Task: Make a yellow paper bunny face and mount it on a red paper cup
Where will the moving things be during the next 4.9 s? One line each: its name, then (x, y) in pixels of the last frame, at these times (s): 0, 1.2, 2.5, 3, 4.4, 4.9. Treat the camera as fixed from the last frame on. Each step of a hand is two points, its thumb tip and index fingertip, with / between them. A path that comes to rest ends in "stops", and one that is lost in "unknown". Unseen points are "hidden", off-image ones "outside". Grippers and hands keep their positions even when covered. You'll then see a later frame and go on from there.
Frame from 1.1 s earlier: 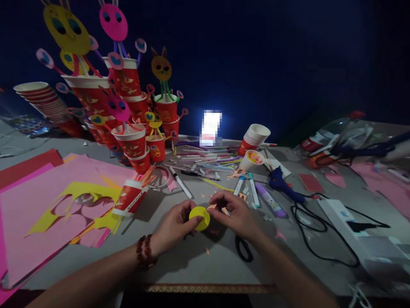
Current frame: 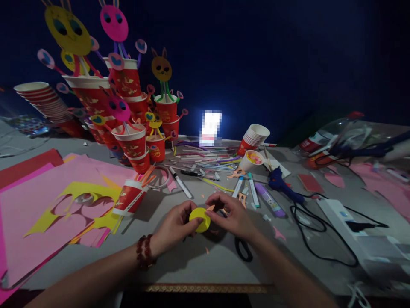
yellow paper bunny face: (200, 220) (187, 198) (189, 201) (190, 202) (203, 217) (202, 218)
peach paper bunny ear: (210, 209) (194, 185) (197, 188) (198, 190) (212, 208) hidden
peach paper bunny ear: hidden hidden hidden (200, 246) (225, 200) (213, 211)
left hand: (206, 217)/(198, 218) (192, 195)/(185, 195) (194, 199)/(187, 199) (195, 200)/(188, 200) (206, 217)/(200, 216) (207, 216)/(200, 219)
right hand: (208, 212)/(207, 205) (198, 231)/(194, 227) (202, 234)/(199, 233) (208, 237)/(202, 244) (227, 199)/(227, 194) (212, 207)/(216, 204)

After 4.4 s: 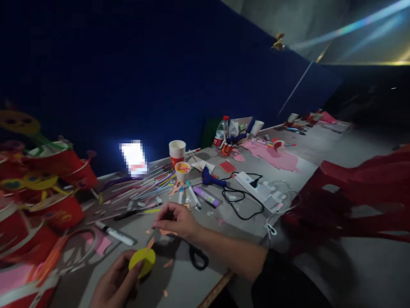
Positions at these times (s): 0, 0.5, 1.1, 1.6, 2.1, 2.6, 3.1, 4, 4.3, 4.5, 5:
yellow paper bunny face: (142, 262) (141, 264) (141, 266) (142, 266) (142, 266) (137, 274) (137, 273) (136, 273) (136, 289) (128, 307) (137, 270)
peach paper bunny ear: (151, 243) hidden hidden hidden hidden hidden hidden hidden (152, 275) (145, 296) (137, 252)
peach paper bunny ear: (154, 229) (146, 250) (143, 251) (142, 251) (144, 250) (139, 258) (144, 257) (146, 254) (142, 262) (142, 275) (148, 247)
left hand: (144, 260)/(141, 262) (143, 260)/(140, 266) (144, 260)/(144, 264) (144, 261)/(143, 265) (141, 257)/(142, 267) (139, 259)/(140, 272) (143, 265)/(144, 277) (142, 264)/(142, 272) (137, 272)/(139, 273) (138, 287)/(143, 278) (127, 261)/(136, 263)
right hand: (154, 227)/(159, 220) (143, 246)/(150, 239) (140, 251)/(147, 247) (138, 252)/(146, 247) (140, 249)/(147, 246) (135, 258)/(144, 251) (144, 263)/(146, 263) (147, 263)/(146, 258) (146, 257)/(138, 254) (139, 284)/(134, 283) (143, 258)/(148, 250)

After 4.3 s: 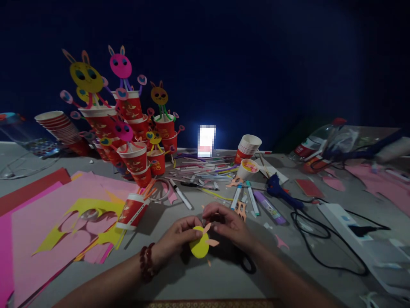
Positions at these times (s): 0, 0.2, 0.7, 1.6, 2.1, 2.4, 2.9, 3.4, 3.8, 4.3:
yellow paper bunny face: (199, 243) (196, 252) (202, 230) stops
peach paper bunny ear: (213, 243) (209, 254) (204, 217) (198, 214) stops
peach paper bunny ear: (208, 228) (208, 237) (212, 219) (211, 217) (211, 219) (210, 222) (208, 217) (208, 221) stops
left hand: (204, 233)/(200, 233) (204, 244)/(205, 239) (198, 220)/(200, 224) (202, 223)/(196, 226) (202, 225)/(196, 229) (203, 224)/(196, 229) (203, 225)/(196, 229) (201, 224)/(195, 229) (202, 224)/(196, 229) (204, 224)/(201, 228)
right hand: (212, 226)/(206, 219) (206, 242)/(203, 239) (208, 225)/(210, 222) (208, 215)/(209, 218) (206, 218)/(209, 222) (206, 222)/(207, 222) (206, 217)/(208, 221) (205, 220)/(207, 220) stops

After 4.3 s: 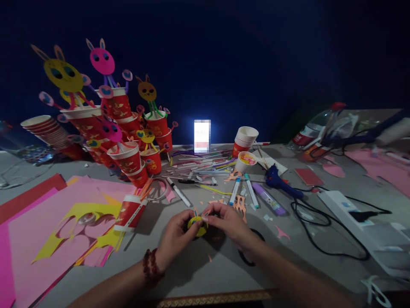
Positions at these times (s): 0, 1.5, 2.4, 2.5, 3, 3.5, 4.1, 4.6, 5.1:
peach paper bunny ear: (195, 213) (203, 257) (204, 248) (203, 248) (205, 249) (205, 247) (206, 242) (206, 244) (203, 242)
peach paper bunny ear: (205, 218) (214, 245) hidden hidden hidden hidden hidden hidden (206, 229)
left hand: (202, 220)/(200, 225) (197, 236)/(204, 242) (201, 223)/(197, 227) (202, 226)/(198, 229) (202, 234)/(198, 234) (203, 233)/(199, 234) (204, 231)/(201, 230) (203, 232)/(200, 232) (202, 228)/(198, 228)
right hand: (201, 217)/(205, 218) (206, 241)/(210, 238) (205, 234)/(209, 232) (204, 235)/(209, 233) (205, 235)/(208, 234) (205, 234)/(207, 234) (205, 229)/(207, 231) (203, 231)/(207, 232) (224, 207)/(227, 211)

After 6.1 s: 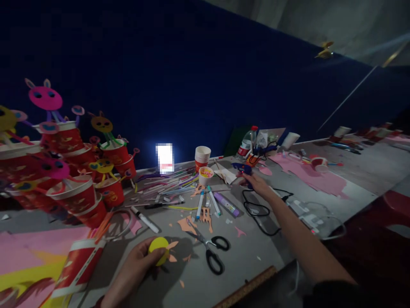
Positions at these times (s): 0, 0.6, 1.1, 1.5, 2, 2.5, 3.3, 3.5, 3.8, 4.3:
yellow paper bunny face: (159, 251) (158, 252) (158, 251) (158, 252) (158, 253) (158, 253) (159, 252) (158, 252) (163, 256) (161, 265)
peach paper bunny ear: (172, 258) (170, 260) (169, 259) hidden hidden hidden (171, 260) (172, 260) (177, 269) (177, 278)
peach paper bunny ear: (172, 245) (171, 247) (172, 246) (172, 247) (172, 247) (172, 247) (172, 246) (173, 247) (178, 255) (177, 266)
blue hot glue gun: (222, 205) (202, 257) (197, 265) (194, 265) (194, 265) (193, 265) (205, 233) (207, 214) (192, 215) (171, 224)
left hand: (167, 245)/(166, 247) (167, 249)/(166, 249) (166, 250)/(166, 249) (166, 250)/(165, 252) (166, 250)/(164, 252) (165, 250)/(164, 252) (166, 250)/(164, 251) (168, 249)/(166, 250) (169, 254)/(171, 252) (168, 264)/(165, 268)

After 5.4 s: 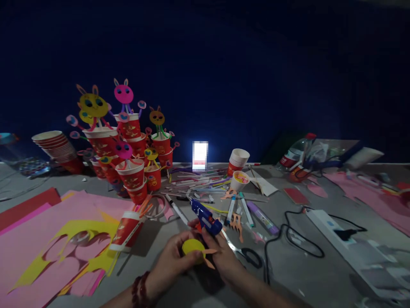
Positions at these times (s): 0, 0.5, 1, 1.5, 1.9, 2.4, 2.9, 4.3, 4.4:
yellow paper bunny face: (193, 251) (189, 241) (188, 240) (190, 241) (188, 240) (195, 271) (204, 269) (207, 265) hidden
peach paper bunny ear: (209, 264) (204, 255) (203, 252) (204, 253) (204, 252) hidden hidden hidden hidden
peach paper bunny ear: (211, 252) (204, 241) (203, 238) (205, 241) (204, 239) hidden hidden hidden hidden
blue hot glue gun: (206, 217) (278, 185) (273, 192) (275, 194) stops
purple glue tube: (263, 218) (263, 218) (263, 218) (268, 210) (242, 224) (213, 249) (217, 244) (227, 248) (224, 244)
left hand: (203, 252)/(194, 253) (198, 240)/(197, 236) (196, 238)/(195, 233) (198, 240)/(198, 236) (198, 238)/(196, 234) (197, 274)/(204, 280) (208, 273)/(213, 279) (204, 256)/(209, 250) (204, 249)/(207, 247)
right hand: (200, 227)/(191, 225) (282, 195)/(280, 185) (277, 200)/(277, 191) (267, 210)/(262, 210) (240, 228)/(238, 225) (209, 252)/(211, 252) (206, 238)/(203, 242) (212, 241)/(213, 246) (213, 244)/(215, 244)

